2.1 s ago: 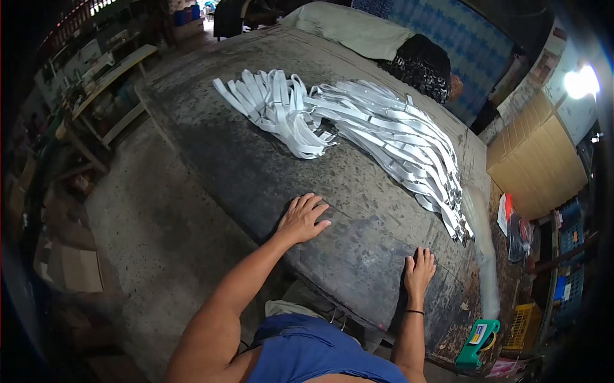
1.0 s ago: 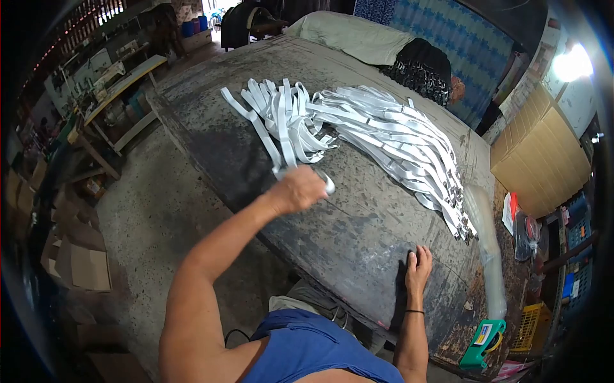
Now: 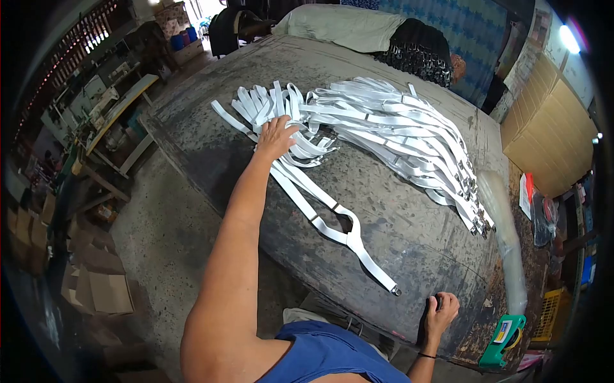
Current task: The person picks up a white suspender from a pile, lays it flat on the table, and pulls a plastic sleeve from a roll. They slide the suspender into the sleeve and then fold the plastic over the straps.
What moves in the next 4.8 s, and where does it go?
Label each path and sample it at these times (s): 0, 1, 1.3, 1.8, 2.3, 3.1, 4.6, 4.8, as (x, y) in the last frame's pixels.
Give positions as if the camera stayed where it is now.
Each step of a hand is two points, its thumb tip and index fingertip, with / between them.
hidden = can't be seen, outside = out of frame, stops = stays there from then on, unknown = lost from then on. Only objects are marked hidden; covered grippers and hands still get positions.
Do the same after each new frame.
white Y-shaped suspender: (324, 213) (324, 213) (324, 213) (324, 213) (323, 212) (379, 259) (358, 250) (357, 248)
left hand: (293, 142)/(295, 130) (293, 140)/(298, 131) (294, 137)/(294, 133) (230, 140)/(226, 144) (186, 214)/(182, 221) (291, 317)/(282, 313) (404, 288)/(406, 287) (404, 288)/(406, 287)
right hand: (433, 299)/(440, 297) (433, 300)/(441, 296) (433, 299)/(441, 295) (434, 299)/(440, 296) (387, 282)/(395, 273) (443, 310)/(449, 306) (413, 300)/(427, 279) (409, 300)/(419, 282)

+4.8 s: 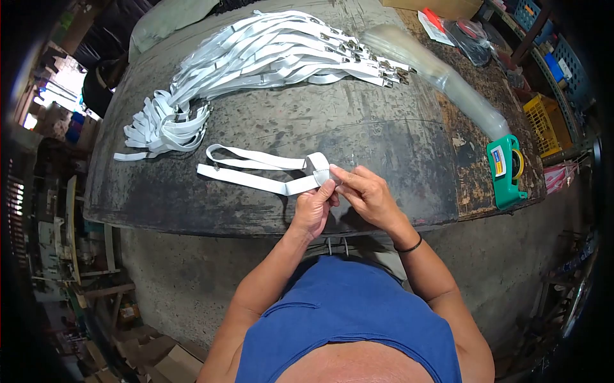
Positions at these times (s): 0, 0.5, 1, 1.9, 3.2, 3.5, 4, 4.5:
white Y-shaped suspender: (283, 174) (286, 173) (284, 174) (336, 170) (359, 171) (362, 171) (352, 173) (348, 169)
left hand: (328, 181)/(332, 178) (332, 179)/(333, 176) (330, 180)/(332, 172) (234, 175)/(240, 170) (233, 170)/(234, 157) (279, 185)/(269, 154) (256, 175)/(246, 153) (237, 169)/(245, 154)
right hand: (341, 190)/(333, 165) (342, 188)/(343, 166) (344, 189)/(344, 174) (417, 166)/(417, 160) (414, 165)/(422, 156) stops

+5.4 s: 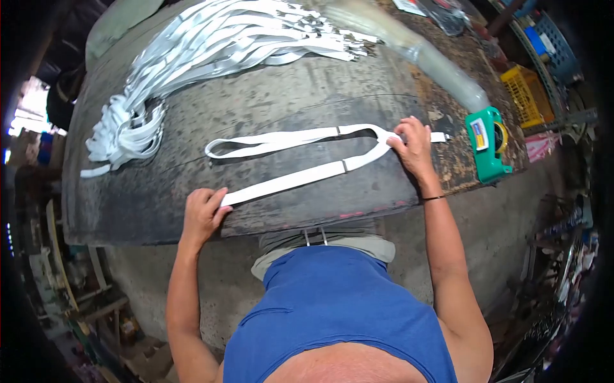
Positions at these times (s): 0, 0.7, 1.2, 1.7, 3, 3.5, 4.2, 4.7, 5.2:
clear plastic sleeve: hidden hidden (421, 61) (429, 35) (145, 220) (220, 211) (247, 208) (274, 217) (279, 230)
left hand: (228, 209)/(224, 189) (221, 199)/(195, 178) (220, 196)/(198, 179) (218, 199)/(194, 179) (160, 240)/(174, 231) (238, 239)/(248, 235) (240, 198)/(246, 191) (262, 214)/(261, 213) (276, 221)/(273, 221)
right hand: (390, 141)/(399, 133) (431, 80)/(435, 72) (434, 74)/(434, 76) (458, 25)/(462, 32) (239, 234)/(241, 224) (201, 184)/(200, 178) (246, 186)/(242, 182) (272, 193)/(279, 187) (272, 220)/(277, 213)

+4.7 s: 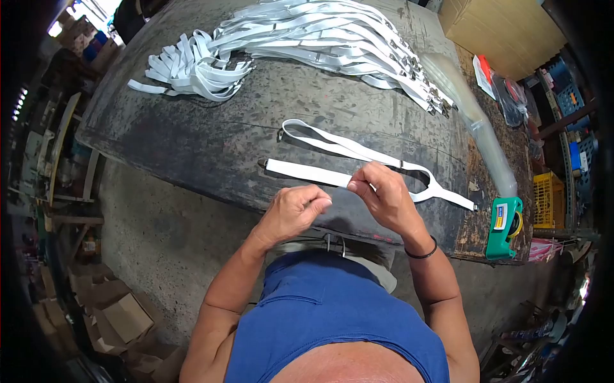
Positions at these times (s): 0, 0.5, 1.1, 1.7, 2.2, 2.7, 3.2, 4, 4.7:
clear plastic sleeve: (341, 209) (337, 222) (331, 222) (332, 220) (336, 222) (343, 221) (358, 227) (357, 227) (320, 226)
left hand: (330, 202)/(326, 200) (336, 213)/(330, 213) (332, 211)/(326, 211) (327, 209)/(324, 214) (329, 211)/(327, 213) (335, 209)/(328, 212) (334, 205)/(330, 209) (337, 216)/(330, 213) (281, 202)/(282, 205)
right hand: (351, 188)/(360, 186) (339, 211)/(347, 206) (330, 206)/(339, 203) (328, 208)/(338, 205) (327, 205)/(336, 203) (331, 201)/(342, 203) (342, 200)/(348, 194) (341, 206)/(352, 199) (284, 175)/(283, 163)

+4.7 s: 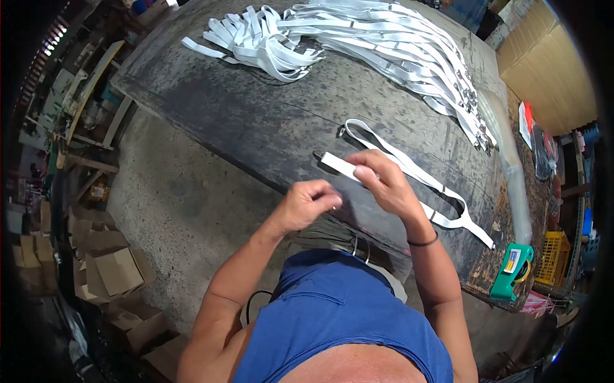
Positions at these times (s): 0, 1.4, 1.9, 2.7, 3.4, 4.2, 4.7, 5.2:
white Y-shaped suspender: (403, 179) (426, 189) (426, 191) (427, 189) (433, 194) (432, 194) (432, 194) (423, 193)
clear plastic sleeve: (369, 230) (391, 231) (392, 234) (396, 235) (404, 236) (413, 243) (412, 242) (406, 240)
left hand: (338, 199)/(336, 201) (339, 191)/(335, 188) (343, 198)/(340, 193) (350, 204)/(353, 203) (360, 198)/(361, 194) (374, 214)/(377, 211) (377, 212)/(377, 211) (383, 210)/(380, 210)
right hand: (353, 173)/(351, 161) (399, 198)/(394, 185) (393, 198)/(386, 190) (397, 201)/(393, 186) (405, 198)/(402, 192) (397, 212)/(396, 198) (401, 208)/(399, 194) (402, 211)/(400, 197)

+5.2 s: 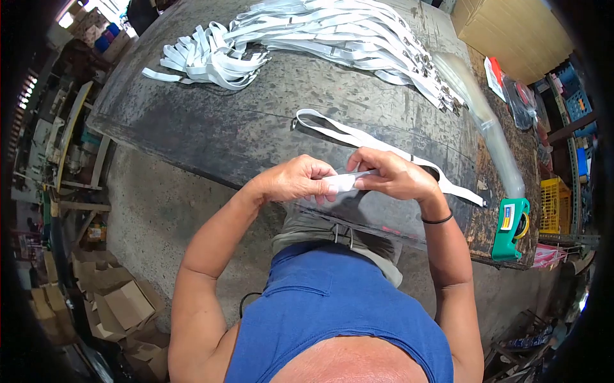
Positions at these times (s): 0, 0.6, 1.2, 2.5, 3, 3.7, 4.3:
white Y-shaped suspender: (386, 165) (387, 168) (394, 171) (370, 158) (383, 161) (395, 169) (401, 173)
clear plastic sleeve: (369, 214) (352, 206) (337, 203) (229, 143) (276, 151) (289, 154) (348, 170)
left hand: (336, 189)/(337, 189) (341, 194)/(341, 193) (356, 194)/(353, 191) (142, 130)/(137, 127) (346, 168)/(355, 146) (346, 178)/(339, 169) (374, 184)/(364, 180)
right hand: (356, 186)/(353, 172) (368, 187)/(363, 171) (370, 186)/(376, 188) (369, 165)/(371, 172) (368, 170)/(370, 176) (390, 181)/(394, 179) (414, 190)/(415, 185)

